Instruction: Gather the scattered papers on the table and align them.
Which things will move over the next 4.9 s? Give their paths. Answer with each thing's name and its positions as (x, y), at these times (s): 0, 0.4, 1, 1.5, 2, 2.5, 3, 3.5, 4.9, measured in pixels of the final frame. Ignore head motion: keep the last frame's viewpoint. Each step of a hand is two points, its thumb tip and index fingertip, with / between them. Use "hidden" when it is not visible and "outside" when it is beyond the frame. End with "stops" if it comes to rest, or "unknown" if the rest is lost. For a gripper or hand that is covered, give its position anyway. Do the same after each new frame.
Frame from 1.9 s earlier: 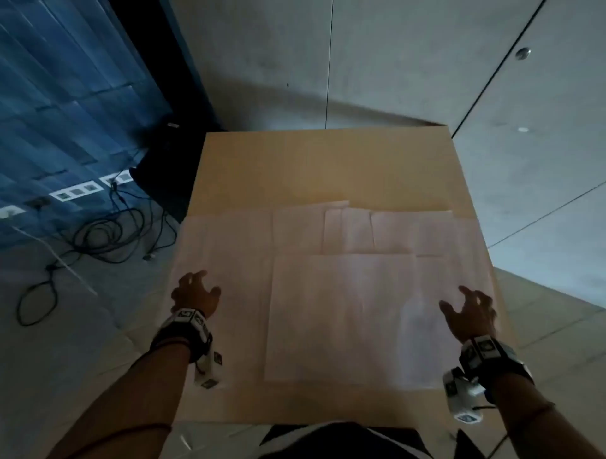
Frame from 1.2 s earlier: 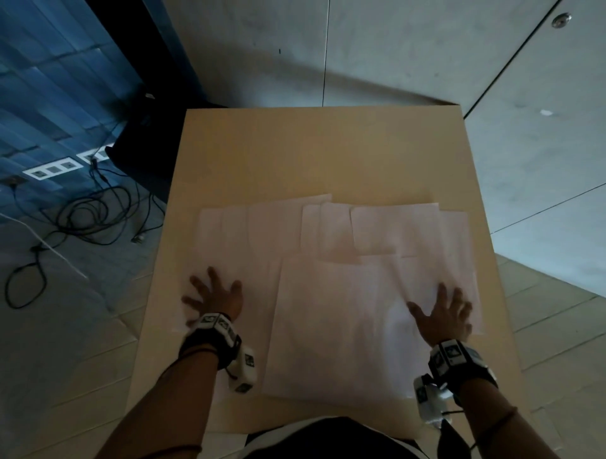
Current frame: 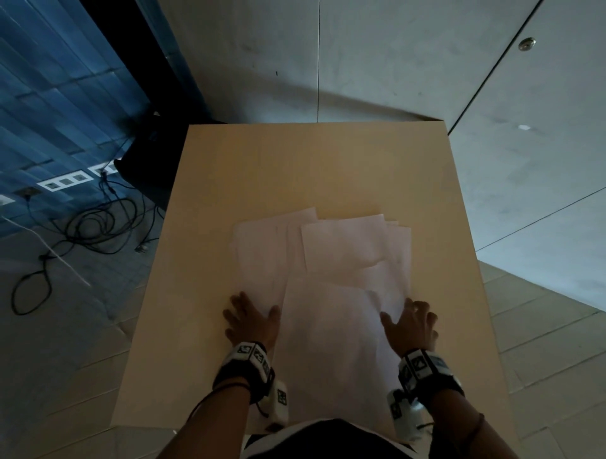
left hand: (274, 307)/(239, 294) (271, 302)/(240, 284) (292, 309)/(260, 291) (283, 325)/(254, 316) (293, 335)/(263, 318) (280, 316)/(255, 306) (280, 293)/(262, 288) (290, 292)/(275, 283) (294, 297)/(280, 287)
right hand: (384, 313)/(406, 304) (375, 310)/(398, 303) (360, 316)/(378, 308) (361, 335)/(381, 322) (358, 337)/(377, 325) (369, 319)/(389, 309) (366, 297)/(387, 295) (354, 301)/(374, 294) (343, 291)/(365, 287)

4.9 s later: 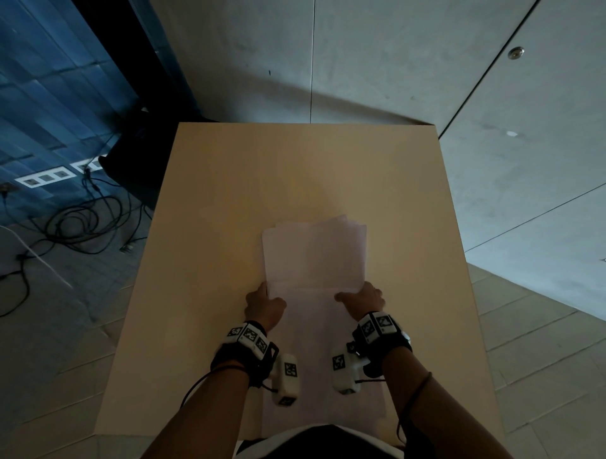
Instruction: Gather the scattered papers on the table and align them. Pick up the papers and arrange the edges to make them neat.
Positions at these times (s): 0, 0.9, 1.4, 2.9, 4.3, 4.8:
white paper sheets: (315, 310) (324, 299) (358, 189) (345, 244) (349, 230) (348, 236)
left hand: (286, 300)/(271, 289) (293, 301)/(269, 279) (302, 227)/(292, 209) (294, 247)/(287, 229) (287, 251)/(286, 254) (287, 245)/(282, 244)
right hand: (336, 293)/(357, 289) (355, 308)/(351, 291) (398, 231)/(405, 218) (387, 247)/(399, 230) (392, 259)/(389, 252) (402, 251)/(399, 248)

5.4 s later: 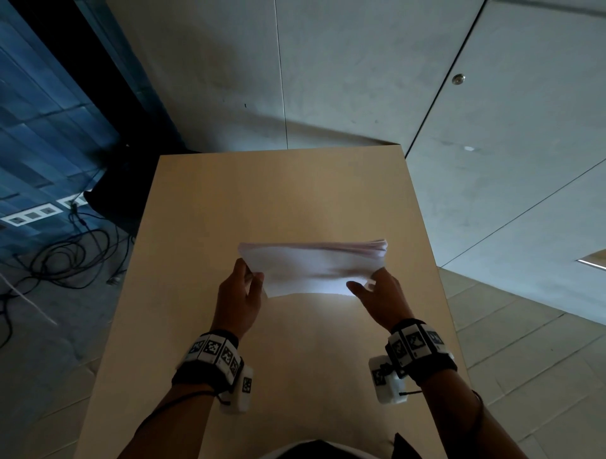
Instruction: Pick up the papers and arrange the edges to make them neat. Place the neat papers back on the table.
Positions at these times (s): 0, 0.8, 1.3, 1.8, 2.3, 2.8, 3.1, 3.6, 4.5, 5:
white paper sheets: (313, 269) (314, 269) (326, 275) (312, 280) (317, 246) (310, 256) (313, 260) (314, 258) (321, 275) (301, 290)
left hand: (260, 275)/(257, 260) (295, 238)/(307, 226) (253, 261)/(253, 255) (251, 272)/(247, 260) (248, 263)/(243, 256) (264, 277)/(252, 265) (244, 255)/(252, 253) (267, 268)/(256, 256) (252, 250)/(249, 245) (262, 289)/(258, 280)
right hand: (349, 283)/(356, 264) (355, 254)/(357, 222) (375, 259)/(373, 256) (359, 275)/(362, 270) (369, 260)/(371, 266) (344, 282)/(356, 266) (380, 260)/(371, 249) (383, 252)/(368, 251) (358, 258)/(358, 258) (334, 267)/(333, 255)

